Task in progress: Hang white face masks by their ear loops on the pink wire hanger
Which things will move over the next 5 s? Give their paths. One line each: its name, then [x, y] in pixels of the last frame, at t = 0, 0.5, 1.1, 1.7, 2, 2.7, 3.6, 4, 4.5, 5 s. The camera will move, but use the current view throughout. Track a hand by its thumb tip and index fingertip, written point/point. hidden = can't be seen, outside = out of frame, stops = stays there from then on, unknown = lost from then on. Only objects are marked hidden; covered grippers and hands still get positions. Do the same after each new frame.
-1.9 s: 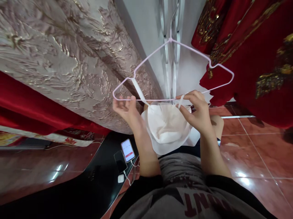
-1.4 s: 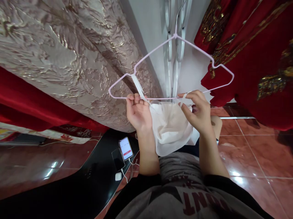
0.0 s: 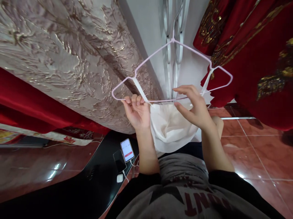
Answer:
white face mask with loops: [174, 126] [169, 124] [163, 123] [177, 123] [176, 124] [182, 122] [165, 125] [172, 125] [174, 126] [180, 122]
left hand: [118, 95]/[131, 105] [134, 95]/[132, 92] [83, 101]/[82, 94] [134, 92]/[140, 98] [135, 91]/[140, 100] [141, 93]/[141, 97] [131, 98]/[85, 74] [120, 74]/[124, 66] [130, 92]/[136, 94] [127, 90]/[134, 97]
right hand: [176, 103]/[172, 95] [170, 104]/[166, 100] [173, 104]/[169, 101] [196, 98]/[198, 96] [200, 96]/[201, 97] [226, 86]/[248, 70] [185, 99]/[186, 97] [184, 100]/[185, 99] [204, 97]/[208, 93] [211, 76]/[217, 64]

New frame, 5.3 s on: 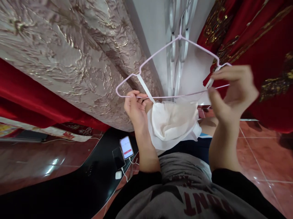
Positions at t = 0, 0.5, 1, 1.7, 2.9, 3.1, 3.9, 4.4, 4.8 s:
pink wire hanger: [179, 71] [178, 72] [176, 72] [173, 70] [178, 70] [175, 71] [176, 72] [178, 72] [179, 73]
white face mask with loops: [175, 123] [171, 125] [164, 124] [176, 122] [177, 125] [171, 125] [166, 124] [170, 126] [172, 125]
left hand: [130, 89]/[137, 95] [143, 98]/[149, 103] [98, 99]/[107, 87] [137, 91]/[139, 100] [138, 88]/[142, 102] [131, 95]/[136, 97] [127, 81]/[121, 74] [131, 73]/[139, 78] [134, 89]/[141, 96]
right hand: [204, 89]/[203, 80] [174, 102]/[172, 98] [174, 104]/[171, 98] [208, 92]/[214, 81] [192, 98]/[192, 88] [183, 101]/[182, 93] [190, 103]/[189, 86] [195, 102]/[193, 87] [192, 100]/[187, 91]

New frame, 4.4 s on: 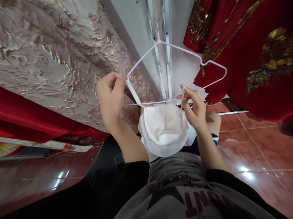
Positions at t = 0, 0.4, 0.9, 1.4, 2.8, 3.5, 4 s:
pink wire hanger: [165, 74] [166, 75] [164, 74] [163, 73] [157, 74] [158, 75] [160, 73]
white face mask with loops: [163, 128] [164, 126] [186, 121] [167, 124] [170, 121] [166, 121] [171, 127]
left hand: [120, 80]/[127, 84] [124, 95]/[133, 101] [124, 99]/[133, 106] [128, 97]/[138, 104] [129, 93]/[138, 105] [128, 92]/[135, 106] [135, 94]/[142, 105]
right hand: [185, 100]/[180, 86] [182, 99]/[174, 91] [221, 83]/[244, 63] [190, 87]/[191, 76] [193, 101]/[199, 88] [202, 74]/[201, 63] [185, 91]/[186, 86]

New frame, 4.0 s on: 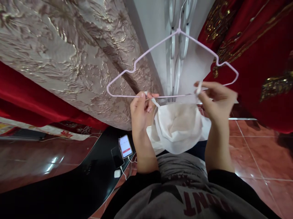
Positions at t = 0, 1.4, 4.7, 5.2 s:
white face mask with loops: [179, 126] [166, 124] [183, 117] [179, 120]
left hand: [145, 87]/[150, 100] [133, 70]/[139, 79] [136, 89]/[140, 95] [136, 89]/[140, 95]
right hand: [198, 90]/[199, 86] [181, 101]/[185, 95] [241, 77]/[236, 77] [220, 71]/[231, 58]

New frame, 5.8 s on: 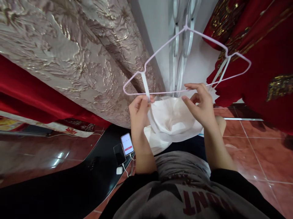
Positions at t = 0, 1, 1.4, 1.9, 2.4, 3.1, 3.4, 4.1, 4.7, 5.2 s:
pink wire hanger: [187, 64] [176, 65] [177, 67] [178, 66] [180, 66] [187, 64] [187, 65] [187, 65] [181, 67] [180, 66]
white face mask with loops: [175, 118] [179, 121] [176, 120] [184, 118] [179, 124] [164, 123] [169, 124] [172, 122] [183, 119] [172, 121]
left hand: [149, 94]/[152, 99] [137, 86]/[147, 94] [134, 85]/[144, 96] [133, 83]/[142, 97] [139, 84]/[146, 97] [115, 93]/[109, 90] [144, 81]/[140, 74] [144, 86]/[147, 89] [138, 85]/[142, 92] [141, 86]/[145, 91]
right hand: [183, 97]/[183, 87] [214, 92]/[221, 80] [221, 70]/[216, 67] [240, 87]/[245, 67] [212, 90]/[221, 80] [212, 90]/[197, 92] [206, 91]/[200, 94] [193, 99]/[196, 91] [218, 71]/[241, 60] [174, 105]/[173, 93]

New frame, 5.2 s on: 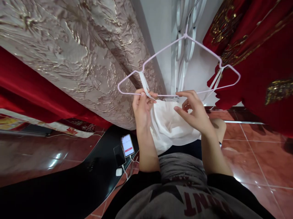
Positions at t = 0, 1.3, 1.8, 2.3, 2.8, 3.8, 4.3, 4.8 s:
pink wire hanger: [182, 70] [182, 70] [184, 70] [186, 70] [187, 69] [191, 71] [188, 71] [185, 71]
white face mask with loops: [174, 122] [180, 122] [180, 121] [189, 124] [172, 125] [174, 124] [195, 120] [177, 122]
left hand: [145, 88]/[148, 93] [142, 86]/[149, 95] [144, 85]/[148, 96] [144, 87]/[150, 97] [138, 96]/[138, 93] [145, 91]/[148, 95] [137, 90]/[143, 98] [137, 89]/[143, 98]
right hand: [176, 107]/[175, 95] [220, 90]/[221, 81] [216, 78]/[229, 60] [241, 85]/[253, 77] [189, 99]/[192, 90] [186, 104]/[194, 91] [244, 76]/[251, 70] [216, 90]/[216, 82]

